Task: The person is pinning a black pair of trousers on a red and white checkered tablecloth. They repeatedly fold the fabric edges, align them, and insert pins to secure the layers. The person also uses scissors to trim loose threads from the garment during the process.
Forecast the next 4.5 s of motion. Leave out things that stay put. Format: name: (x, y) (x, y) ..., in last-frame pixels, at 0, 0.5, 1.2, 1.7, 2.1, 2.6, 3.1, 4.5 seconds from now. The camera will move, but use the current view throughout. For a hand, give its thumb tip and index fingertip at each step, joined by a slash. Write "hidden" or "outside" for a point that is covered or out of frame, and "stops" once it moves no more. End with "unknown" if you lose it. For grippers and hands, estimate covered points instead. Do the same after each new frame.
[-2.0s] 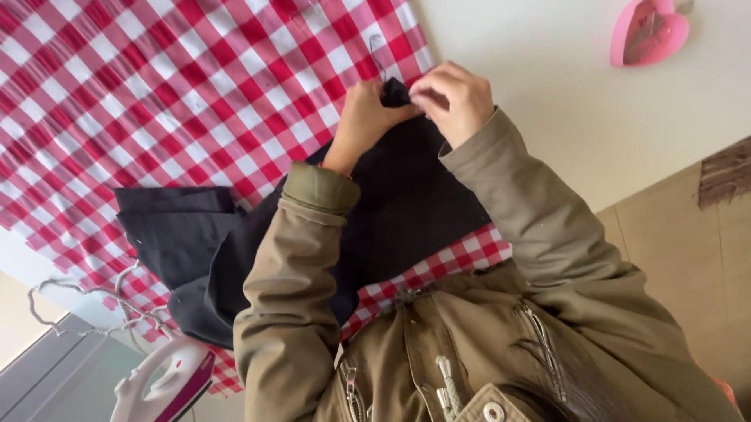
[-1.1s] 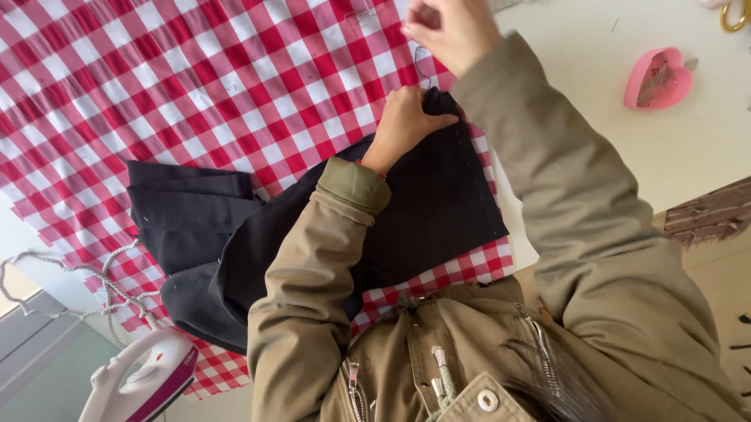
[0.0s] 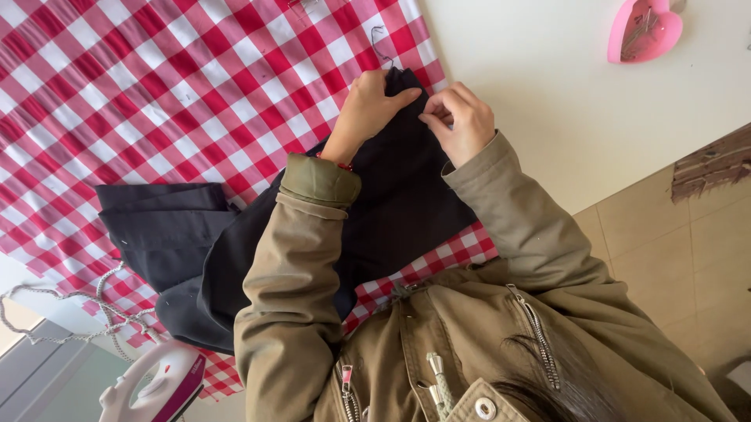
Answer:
black trousers: (366, 223) (363, 224) (368, 224) (368, 216) (365, 223) (341, 223) (359, 236) (312, 244)
sewing pin: (422, 116) (424, 115) (427, 116) outside hidden hidden hidden hidden
left hand: (417, 92)/(393, 97) (418, 92)/(390, 96) (417, 91)/(397, 91) (413, 95)/(394, 82) (400, 90)/(394, 76) (380, 104)/(378, 92) (391, 135)/(383, 120) (396, 207)/(394, 199)
right hand: (424, 117)/(432, 109) (426, 119)/(430, 107) (427, 109)/(432, 103) outside (424, 74)/(426, 47) (400, 185)/(400, 184) (410, 139)/(413, 113) (426, 177)/(428, 175)

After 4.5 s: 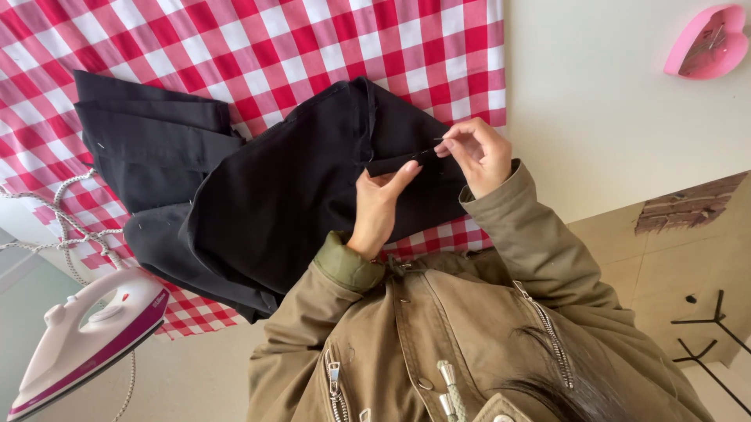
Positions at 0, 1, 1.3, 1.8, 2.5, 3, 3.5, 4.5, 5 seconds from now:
black trousers: (311, 188) (309, 187) (312, 179) (366, 191) (378, 171) (385, 174) (391, 172) (336, 186) (332, 206)
left hand: (410, 163)/(407, 155) (401, 159)/(403, 161) (426, 133)/(425, 124) (384, 96)/(388, 78) (452, 34)/(448, 17) (463, 15)/outside (468, 7)/outside (353, 71)/(350, 49) (333, 161)/(332, 144)
right hand: (448, 137)/(450, 135) (449, 14)/(457, 7) (459, 60)/(454, 36) (473, 39)/(487, 24) (487, 23)/(503, 12) outside outside (514, 33)/outside (431, 158)/(409, 137)

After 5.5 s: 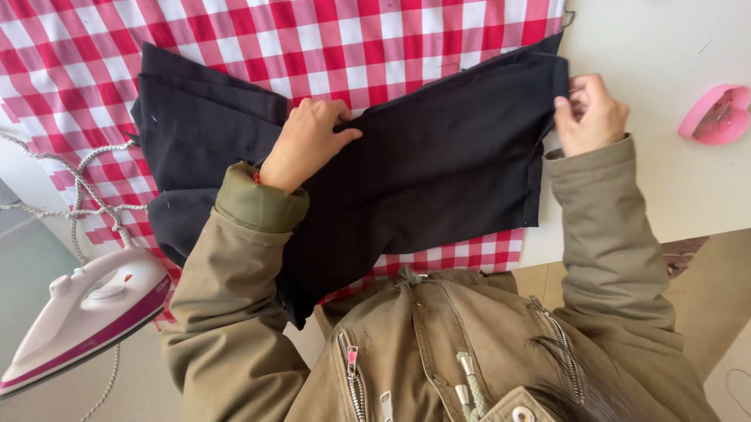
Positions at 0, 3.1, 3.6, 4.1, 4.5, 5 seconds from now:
black trousers: (352, 193) (343, 161) stops
thin wisp of thread: hidden (364, 45) (362, 43) (354, 46) (357, 35) (352, 29)
left hand: (357, 132)/(345, 115) (321, 26)/(331, 31) (313, 37)/(325, 38) (307, 36)/(319, 35) (305, 33)/(319, 31) (305, 22)/(321, 20)

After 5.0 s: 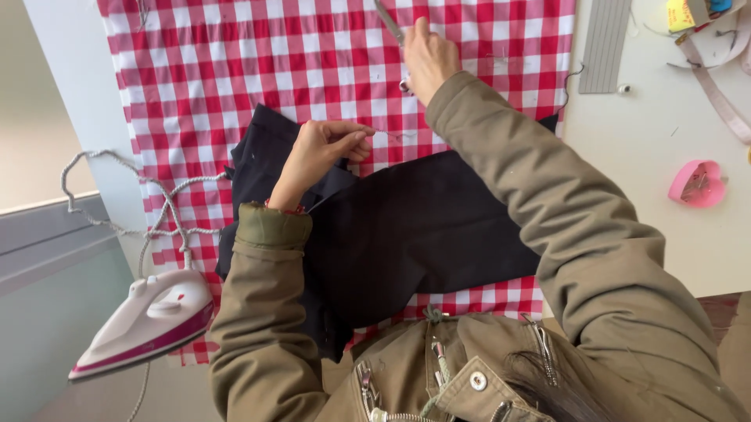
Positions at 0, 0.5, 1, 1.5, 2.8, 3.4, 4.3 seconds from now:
silver scissors with ribbon: (399, 41) (409, 67) (418, 179) (417, 153) outside stops
thin wisp of thread: (392, 136) (391, 141) (390, 142) (379, 115) hidden hidden hidden
left hand: (360, 132)/(371, 131) (364, 133)/(373, 132) (366, 130)/(376, 128) (370, 128)/(375, 109) outside outside (652, 296)/(666, 261)
right hand: (418, 67)/(424, 39) (442, 72)/(428, 45) (429, 202)/(444, 171) (436, 149)/(430, 142) outside outside outside

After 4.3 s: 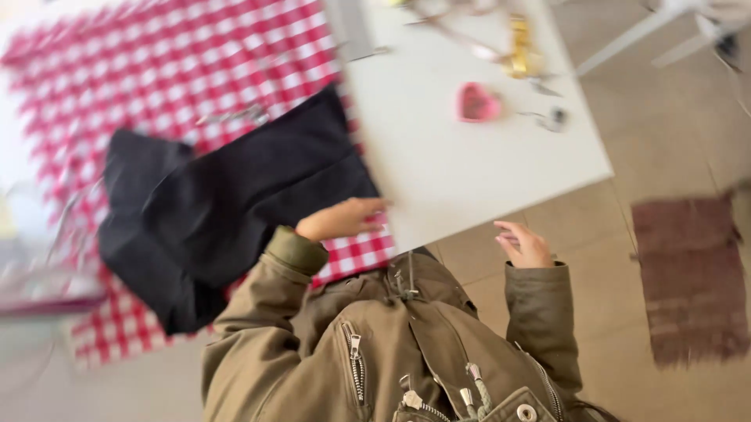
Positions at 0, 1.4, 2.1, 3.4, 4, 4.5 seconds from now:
black trousers: (223, 211) (253, 200) (243, 188) (241, 191) (245, 202) (245, 205)
sewing pin: hidden hidden (253, 130) (253, 136) (261, 148) (264, 150)
left hand: (381, 228)/(391, 200) (249, 143)/(249, 144) (240, 136)/(242, 137) (240, 132)/(242, 132) stops
right hand: (497, 237)/(497, 221) (313, 57)/(311, 57) (262, 128)/(256, 120) (261, 134)/(256, 127) (264, 152)/(264, 148) (264, 154)/(270, 146)

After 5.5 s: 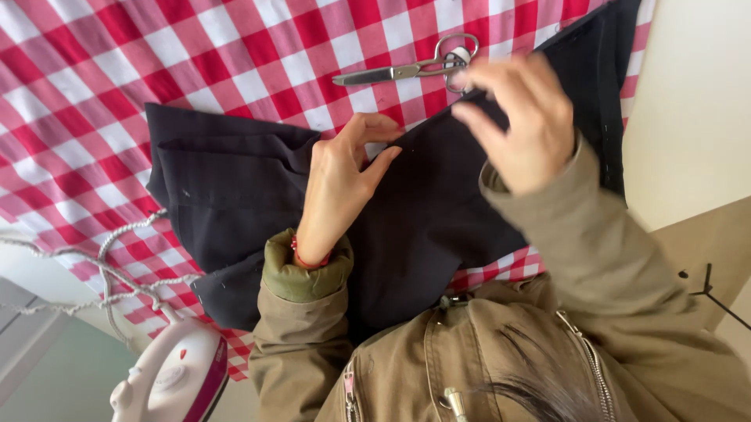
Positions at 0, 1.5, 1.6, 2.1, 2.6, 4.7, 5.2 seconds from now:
black trousers: (387, 229) (412, 201) (411, 198) (428, 199) (433, 201) (443, 217) (443, 217)
left hand: (396, 150)/(387, 128) (445, 119)/(439, 81) (443, 118)/(437, 83) (440, 111)/(438, 85) (459, 110)/(441, 97) (459, 174)/(451, 122) (459, 171)/(451, 120)

